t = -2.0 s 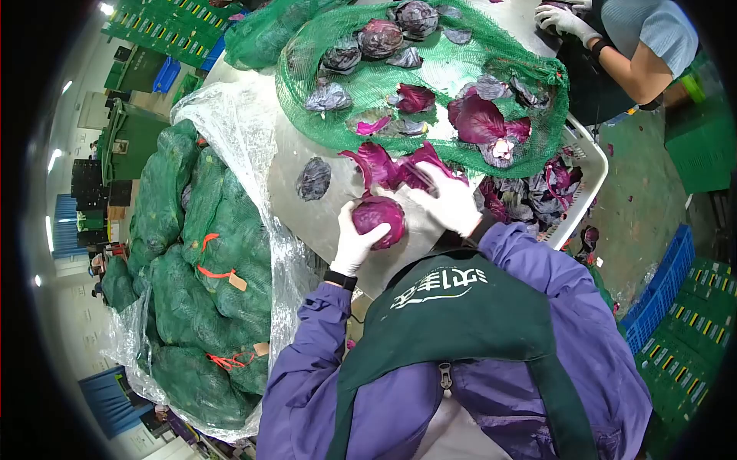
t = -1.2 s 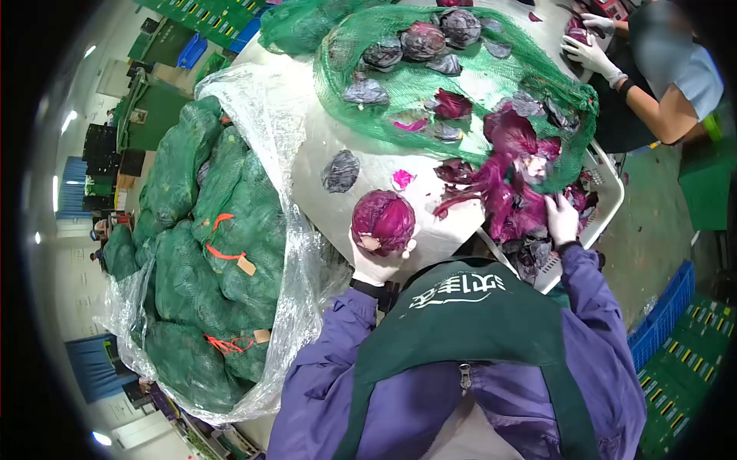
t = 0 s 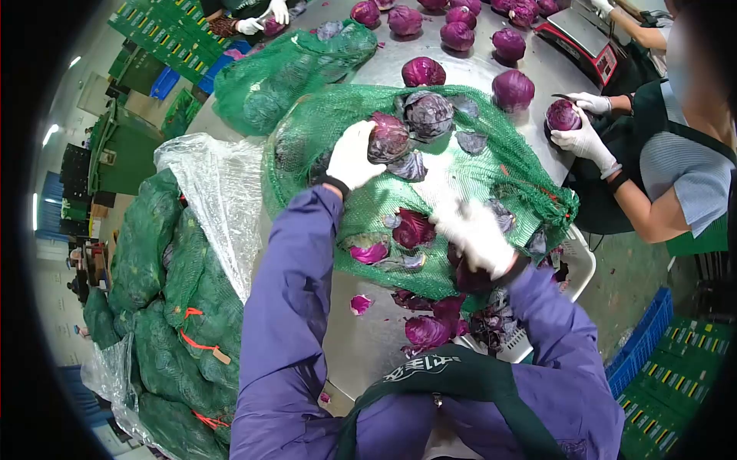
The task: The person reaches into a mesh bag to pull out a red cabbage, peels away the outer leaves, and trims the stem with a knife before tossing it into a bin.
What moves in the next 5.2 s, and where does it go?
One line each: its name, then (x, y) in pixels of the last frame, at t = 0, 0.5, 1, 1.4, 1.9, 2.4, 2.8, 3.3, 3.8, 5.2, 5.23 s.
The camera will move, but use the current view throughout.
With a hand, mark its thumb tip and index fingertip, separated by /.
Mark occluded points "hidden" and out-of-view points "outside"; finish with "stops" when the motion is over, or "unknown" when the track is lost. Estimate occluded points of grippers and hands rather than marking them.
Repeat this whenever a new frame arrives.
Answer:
red cabbage with outer leaves: (386, 138) (399, 198) (418, 345) (422, 347) (418, 341) (418, 335) (419, 348) (405, 348) (406, 355) (396, 342) (395, 344)
knife: hidden hidden (461, 343) (449, 337) (444, 318) (427, 319) (466, 285) (416, 332) (468, 285) (436, 310) (436, 308)
left hand: (383, 166)/(371, 121) (408, 228)/(383, 171) (431, 368)/(398, 332) (433, 368)/(402, 333) (421, 354)/(393, 322) (425, 335)/(409, 311) (420, 361)/(402, 334) (409, 353)/(394, 326) (409, 362)/(395, 337) (404, 344)/(376, 330) (403, 345)/(375, 330)
right hand: (441, 223)/(441, 213) (505, 329)/(511, 313) (469, 365)/(469, 350) (456, 351)/(453, 339) (449, 337)/(443, 323) (438, 340)/(440, 322) (463, 295)/(468, 294) (427, 344)/(428, 326) (467, 296)/(468, 298) (430, 327)/(438, 316) (431, 326)/(439, 314)

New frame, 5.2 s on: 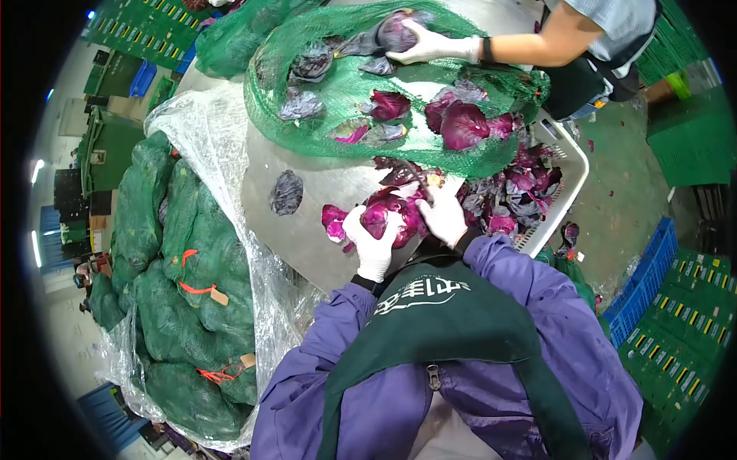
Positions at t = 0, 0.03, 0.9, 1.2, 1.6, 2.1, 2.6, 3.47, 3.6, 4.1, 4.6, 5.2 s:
red cabbage with outer leaves: (383, 221) (382, 222) (381, 228) (383, 227) (387, 227) (374, 221) (369, 225) (371, 231) (364, 230) (369, 227) (364, 234) (369, 219)
knife: (421, 185) (421, 184) (405, 158) (384, 184) (380, 182) (382, 191) (398, 165) (377, 197) (375, 195) (369, 202) (374, 209) (535, 146)
left hand: (392, 221)/(361, 208) (390, 223)/(360, 209) (384, 236)/(358, 214) (388, 228)/(372, 203) (388, 229)/(371, 198) (379, 226)/(360, 194) (377, 239)/(350, 199) (384, 250)/(361, 209) (377, 244)/(352, 207) (384, 245)/(361, 206) (373, 260)/(348, 213) (366, 229)/(352, 197)
right hand: (418, 204)/(425, 194) (418, 203)/(426, 193) (406, 180)/(415, 171) (393, 219)/(401, 197) (401, 202)/(405, 197) (394, 217)/(399, 203) (405, 186)/(416, 180) (389, 216)/(392, 213) (386, 219)/(389, 215) (387, 219)/(389, 206) (379, 238)/(394, 218) (526, 160)/(533, 152)

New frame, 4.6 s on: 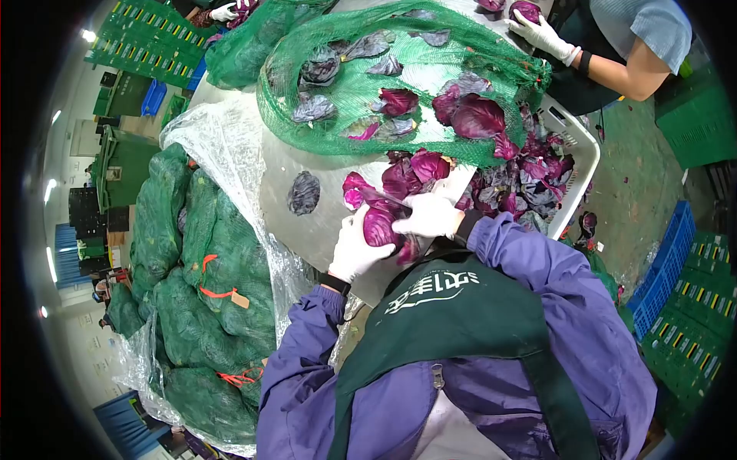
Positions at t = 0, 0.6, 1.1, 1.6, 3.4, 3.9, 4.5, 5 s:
red cabbage with outer leaves: (381, 225) (385, 208) (397, 207) (405, 209) (379, 213) (410, 208) (414, 206) (415, 218)
knife: (389, 200) (541, 128) (411, 189) (408, 191) hidden (429, 186) (402, 188) (411, 192)
left hand: (391, 250)/(364, 206) (382, 217)/(368, 189) (375, 200)/(399, 194) (383, 198)/(420, 193) (334, 208)/(382, 190) (378, 192)/(415, 202) (406, 195)/(424, 191) (384, 201)/(420, 200)
right hand: (395, 228)/(410, 208) (534, 144)/(540, 135) (426, 213)/(426, 199) (419, 207)/(421, 181) (464, 173)/(459, 160) (440, 207)/(439, 179) (420, 196)/(426, 176) (472, 171)/(477, 161)

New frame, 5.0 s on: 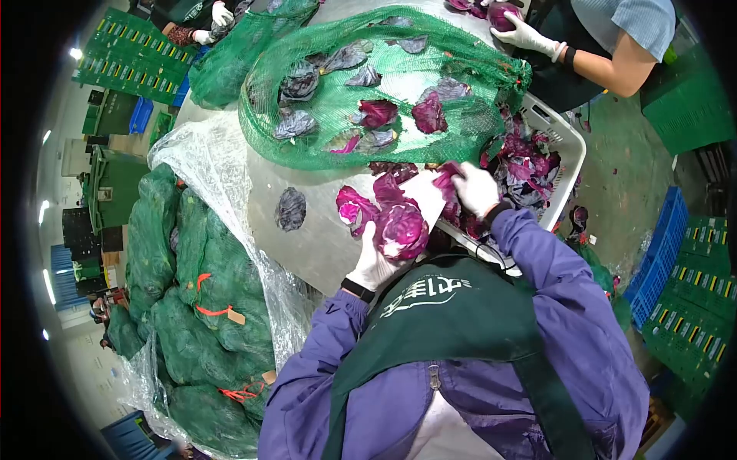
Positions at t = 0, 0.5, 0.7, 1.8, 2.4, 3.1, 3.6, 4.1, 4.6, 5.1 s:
red cabbage with outer leaves: (400, 230) (402, 218) (401, 220) (403, 216) (397, 215) (396, 214) (379, 213) (382, 209) (388, 225) (392, 213)
knife: (393, 204) (402, 208) (397, 209) (414, 196) (419, 195) (431, 166) (393, 199) (401, 188) (408, 176) (439, 172)
left hand: (367, 215)/(403, 212) (384, 202)/(390, 212) (385, 204)/(383, 205) (383, 198)/(391, 211) (381, 197)/(386, 200) (402, 231)/(383, 199) (368, 199)/(378, 202) (364, 200)/(380, 199) (361, 219)/(389, 213) (403, 232)/(376, 186)
right hand: (455, 178)/(459, 167) (413, 222)/(417, 199) (407, 224)/(415, 194) (410, 207)/(412, 191) (420, 210)/(415, 195) (433, 173)/(441, 168) (394, 213)/(389, 193) (400, 208)/(397, 191) (406, 206)/(413, 204) (440, 197)/(433, 184)

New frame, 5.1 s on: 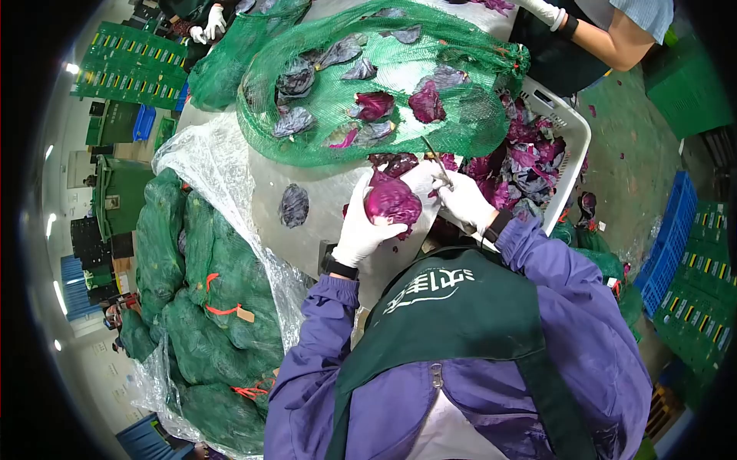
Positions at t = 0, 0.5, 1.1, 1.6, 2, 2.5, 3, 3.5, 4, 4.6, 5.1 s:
red cabbage with outer leaves: (391, 205) (397, 193) (403, 194) (396, 197) (398, 191) (405, 191) (396, 207) (395, 213) (393, 211) (380, 198) (375, 195)
knife: (438, 161) (398, 189) (420, 160) (469, 162) (421, 192) (422, 170) (423, 151) (447, 141) (471, 132) (441, 149) (406, 169)
left hand: (403, 224)/(374, 178) (415, 208)/(382, 173) (419, 214)/(385, 172) (411, 211)/(374, 177) (415, 205)/(385, 167) (419, 211)/(387, 161) (407, 233)/(384, 182) (404, 221)/(375, 192) (403, 231)/(373, 187) (366, 211)/(359, 184) (354, 203)/(365, 180)
right hand: (440, 187)/(433, 173) (414, 200)/(414, 165) (416, 167)/(423, 162) (458, 170)/(465, 163) (443, 206)/(436, 197) (456, 164)/(455, 163) (420, 168)/(427, 170) (415, 199)/(417, 169) (459, 147)/(466, 135) (453, 170)/(452, 159) (395, 210)/(400, 177)

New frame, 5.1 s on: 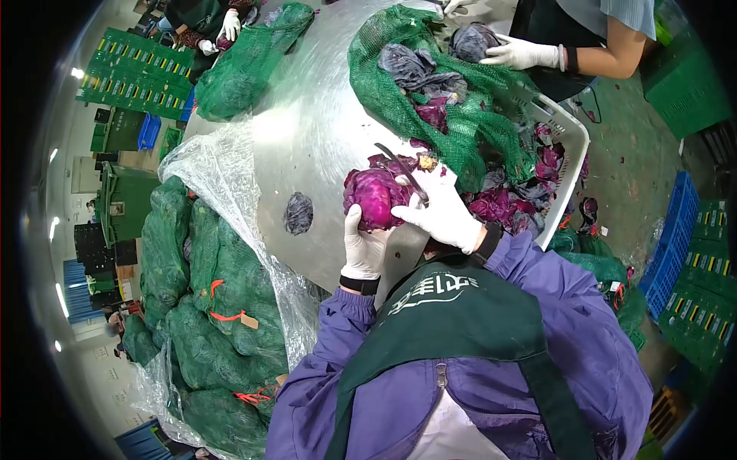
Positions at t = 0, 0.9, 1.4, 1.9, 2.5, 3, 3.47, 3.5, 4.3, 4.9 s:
red cabbage with outer leaves: (377, 199) (373, 206) (369, 204) (386, 220) (380, 216) (379, 214) (371, 208) (372, 207) (380, 209) (371, 210)
knife: (405, 174) (401, 217) (403, 191) (425, 177) (424, 174) (423, 171) (408, 180) (412, 177) (421, 185) (400, 170)
left hand: (356, 207)/(367, 185) (343, 200)/(371, 187) (340, 193)/(364, 186) (363, 211)/(385, 207) (351, 223)/(383, 206) (358, 237)/(370, 195) (346, 229)/(373, 194) (346, 229)/(373, 194) (348, 222)/(370, 196) (336, 217)/(366, 192)
right hand: (395, 213)/(400, 182) (422, 230)/(419, 221) (423, 204)/(422, 196) (416, 192)/(418, 171) (449, 178)/(454, 161) (407, 220)/(412, 202) (394, 224)/(399, 196) (395, 223)/(402, 197) (406, 235)/(419, 224) (395, 217)/(394, 187)

